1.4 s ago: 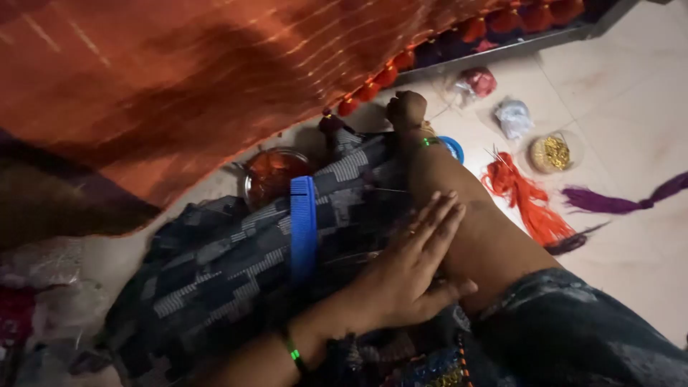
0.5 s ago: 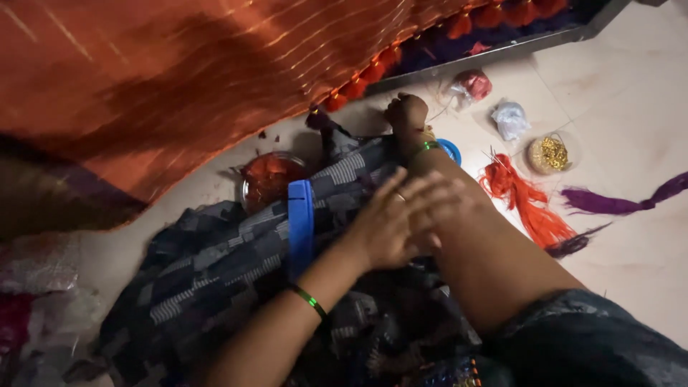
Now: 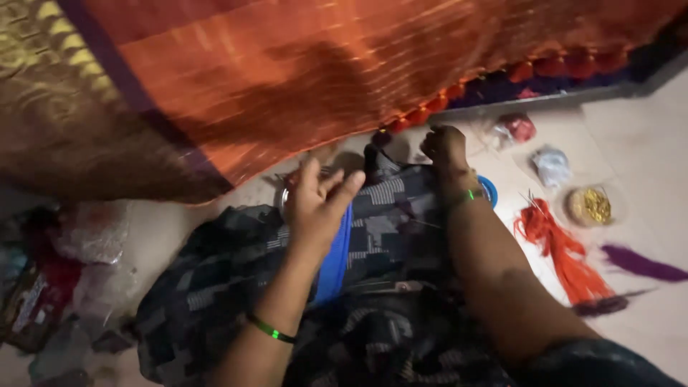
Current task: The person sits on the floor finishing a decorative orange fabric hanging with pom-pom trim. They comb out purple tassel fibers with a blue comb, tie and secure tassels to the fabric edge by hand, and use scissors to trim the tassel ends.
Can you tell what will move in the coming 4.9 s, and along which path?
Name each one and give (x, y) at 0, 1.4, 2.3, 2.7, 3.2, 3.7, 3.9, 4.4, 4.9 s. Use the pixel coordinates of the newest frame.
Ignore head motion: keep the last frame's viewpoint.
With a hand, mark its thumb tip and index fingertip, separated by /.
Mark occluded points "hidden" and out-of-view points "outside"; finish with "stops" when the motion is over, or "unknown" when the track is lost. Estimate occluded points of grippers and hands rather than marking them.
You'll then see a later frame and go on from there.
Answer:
dark purple thread bundle: (602, 305) (602, 305) (572, 304) (477, 283) outside outside outside outside outside
left hand: (356, 175)/(342, 149) (274, 219)/(294, 218) (308, 214)/(324, 219) (298, 237)/(313, 237) (305, 294)/(308, 287) (187, 339)/(188, 333) (173, 348)/(174, 340) (263, 298)/(234, 257) (180, 292)/(165, 268)
right hand: (437, 126)/(429, 124) (410, 242)/(411, 231) (522, 310)/(524, 300) (501, 240)/(502, 240) (344, 273)/(333, 266) (320, 244)/(319, 242) (306, 221)/(307, 218) (306, 233)/(307, 231) (365, 199)/(361, 199)

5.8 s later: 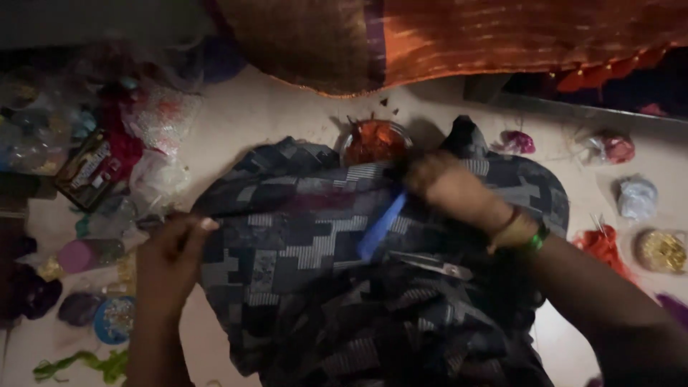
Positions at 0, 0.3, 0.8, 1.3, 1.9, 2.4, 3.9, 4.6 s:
blue comb: (385, 220) (465, 119) (554, 170) (542, 211) (515, 203) (656, 196) (544, 203) (570, 197)
dark purple thread bundle: (301, 203) (267, 198) (505, 217) (517, 224) (504, 228) (497, 229) stops
left hand: (206, 226)/(210, 228) (231, 219)/(229, 221) (467, 209)/(464, 204) (475, 234)/(467, 237) (456, 237)/(455, 239) (427, 229)/(427, 231) (430, 246)/(430, 247) (429, 243)/(430, 244)
right hand: (428, 194)/(410, 184) (467, 139)/(474, 122) (579, 212)/(567, 202) (566, 264)/(571, 252) (577, 245)/(581, 234) (615, 240)/(611, 239) (562, 254)/(565, 245) (568, 243)/(576, 233)

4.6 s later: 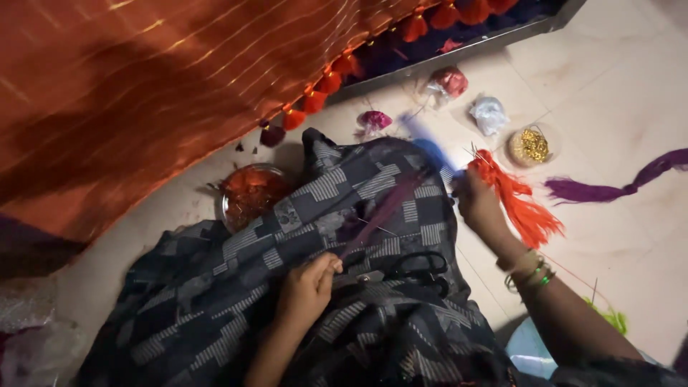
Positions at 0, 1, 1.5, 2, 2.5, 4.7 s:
blue comb: (434, 151) (359, 252) (352, 245) stops
dark purple thread bundle: (382, 216) (338, 235) (318, 227) (371, 144) hidden hidden
left hand: (333, 264)/(335, 264) (328, 251)/(329, 248) (241, 274)/(248, 268) (158, 312)/(172, 311) (124, 327)/(85, 315) (134, 314)/(128, 310)
right hand: (450, 193)/(451, 181) (349, 260)/(341, 229) (368, 207)/(365, 214) (459, 80)/(457, 94) (525, 78)/(514, 78) (335, 206)/(342, 202)

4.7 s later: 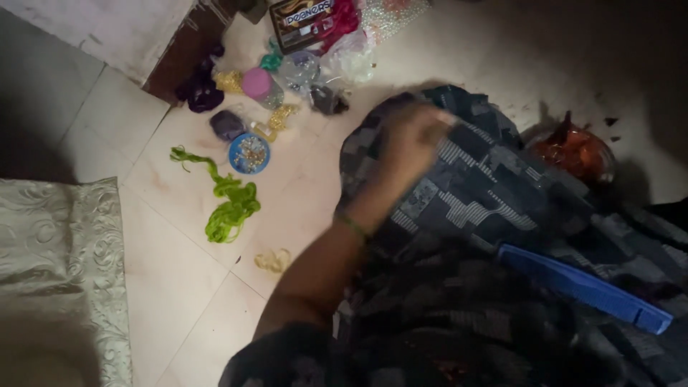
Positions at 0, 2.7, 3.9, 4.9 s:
blue comb: (584, 288) (584, 288) (519, 271) outside
right hand: (650, 259)/(649, 262) (678, 374)/outside (584, 315)/(586, 302) outside

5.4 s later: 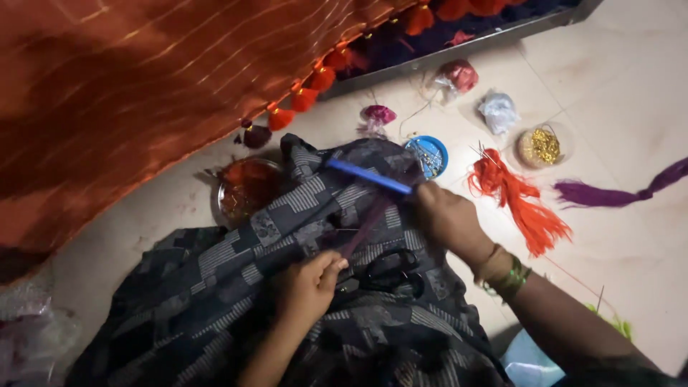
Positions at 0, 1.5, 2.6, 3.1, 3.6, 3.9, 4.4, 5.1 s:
blue comb: (378, 180) (426, 137) (383, 188) (422, 149) (372, 199) (369, 207) (388, 174) (428, 135)
left hand: (341, 262)/(340, 260) (338, 265)/(341, 263) (325, 264)/(327, 262) (330, 269)/(332, 266) (329, 268)/(332, 266) (336, 270)/(338, 265) (333, 272)/(335, 265) (327, 274)/(330, 266)
right hand: (434, 190)/(436, 178) (438, 198)/(431, 189) (446, 198)/(446, 193) (434, 203)/(437, 197) (429, 218)/(425, 206) (425, 220)/(421, 208) (446, 190)/(447, 189) (443, 198)/(441, 189)

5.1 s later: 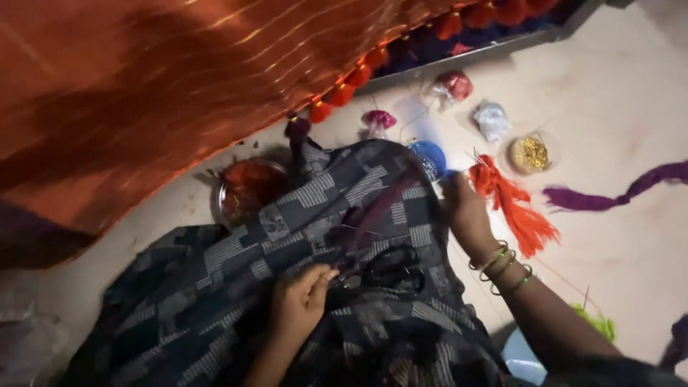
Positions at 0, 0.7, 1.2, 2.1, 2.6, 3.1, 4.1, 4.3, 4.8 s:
blue comb: (425, 140) (427, 138) (406, 145) (415, 133) (382, 170) (430, 124) (438, 151) (473, 150) (460, 192)
dark purple thread bundle: (374, 215) (364, 221) (370, 221) (370, 217) (362, 219) (365, 223) (365, 229) (364, 224) (372, 217)
left hand: (326, 274)/(328, 266) (312, 274)/(314, 267) (321, 274)/(324, 266) (327, 277)/(327, 270) (318, 280)/(320, 274) (319, 285)/(319, 278) (309, 290)/(311, 283) (307, 283)/(309, 280) (319, 269)/(318, 266)
right hand: (438, 201)/(437, 192) (449, 182)/(453, 180) (431, 194)/(433, 190) (434, 183)/(438, 177) (433, 187)/(439, 181) (443, 170)/(447, 168) (451, 185)/(456, 182) (480, 179)/(484, 183) (347, 267)/(334, 228)

